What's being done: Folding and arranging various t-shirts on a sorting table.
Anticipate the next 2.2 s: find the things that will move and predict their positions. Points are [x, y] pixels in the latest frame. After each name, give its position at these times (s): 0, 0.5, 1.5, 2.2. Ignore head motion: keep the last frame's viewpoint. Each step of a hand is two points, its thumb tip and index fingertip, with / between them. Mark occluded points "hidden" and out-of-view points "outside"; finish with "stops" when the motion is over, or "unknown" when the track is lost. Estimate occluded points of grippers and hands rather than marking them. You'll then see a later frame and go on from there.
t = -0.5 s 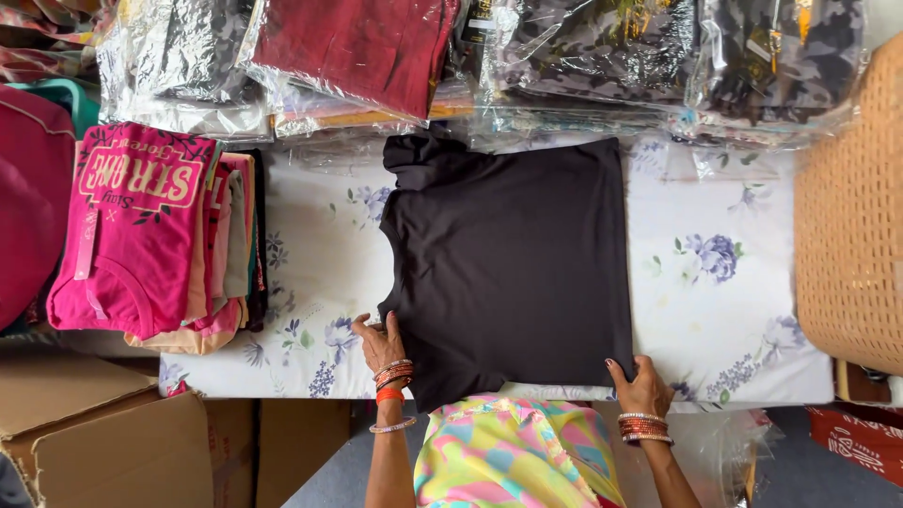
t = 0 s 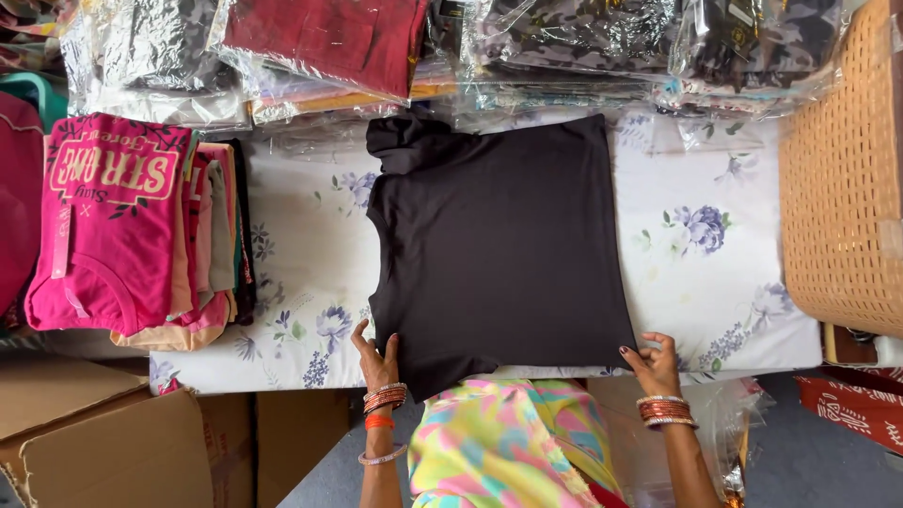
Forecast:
left hand: [396, 335]/[364, 322] [394, 344]/[363, 329] [383, 314]/[362, 291] [421, 256]/[393, 230]
right hand: [622, 349]/[644, 335] [623, 357]/[643, 341] [588, 325]/[612, 292] [544, 238]/[561, 200]

